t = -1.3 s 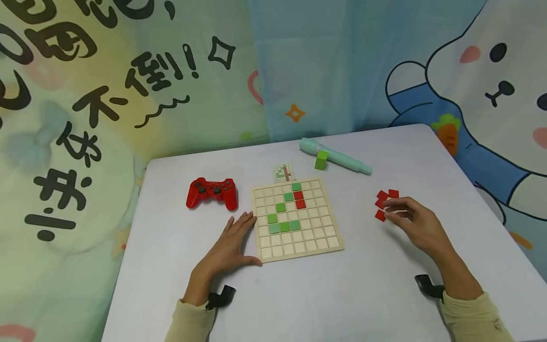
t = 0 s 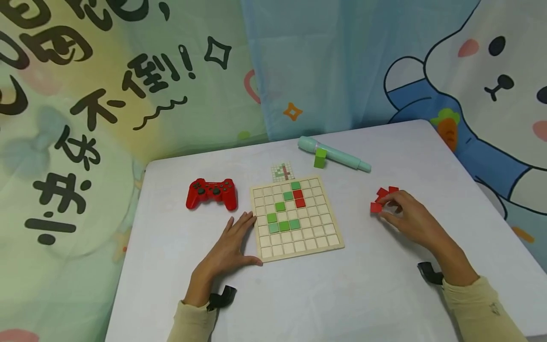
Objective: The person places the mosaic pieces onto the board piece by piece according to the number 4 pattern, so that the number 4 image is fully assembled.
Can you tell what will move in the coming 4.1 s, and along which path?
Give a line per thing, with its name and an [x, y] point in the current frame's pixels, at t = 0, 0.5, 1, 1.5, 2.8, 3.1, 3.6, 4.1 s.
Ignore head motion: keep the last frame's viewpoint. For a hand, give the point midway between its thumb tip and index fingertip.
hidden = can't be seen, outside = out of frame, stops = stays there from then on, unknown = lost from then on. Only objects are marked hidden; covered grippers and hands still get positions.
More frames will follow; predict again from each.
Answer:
red square mosaic tile: [376, 207] [314, 208] [302, 212] stops
red square mosaic tile: [380, 200] [380, 200] [380, 200] hidden [379, 199] [363, 197] [314, 215] [304, 222]
right hand: [382, 209] [321, 206] [307, 211] [351, 189] [384, 201] [369, 200] [319, 216] [310, 220]

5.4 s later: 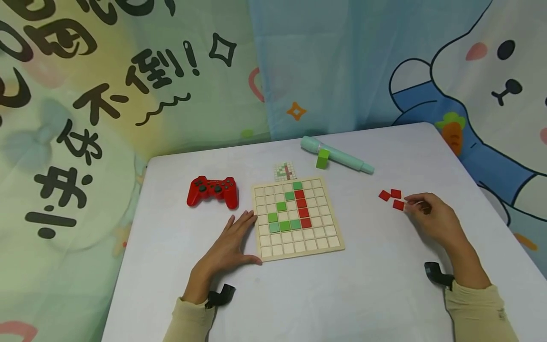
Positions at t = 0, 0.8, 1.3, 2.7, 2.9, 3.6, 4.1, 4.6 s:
red square mosaic tile: [398, 205] [393, 204] [328, 225] [309, 233] stops
red square mosaic tile: [396, 194] [396, 194] [396, 194] [396, 194] [396, 194] [396, 188] [330, 225] [312, 243]
right hand: [409, 202] [399, 206] [336, 225] [402, 184] [405, 187] [400, 191] [340, 225] [321, 243]

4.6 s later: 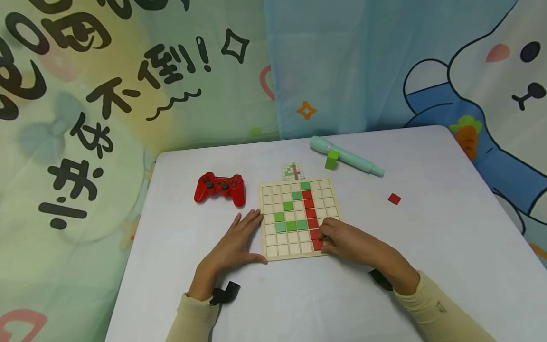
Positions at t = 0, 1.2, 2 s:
right hand: [327, 245] [402, 187] [400, 202]

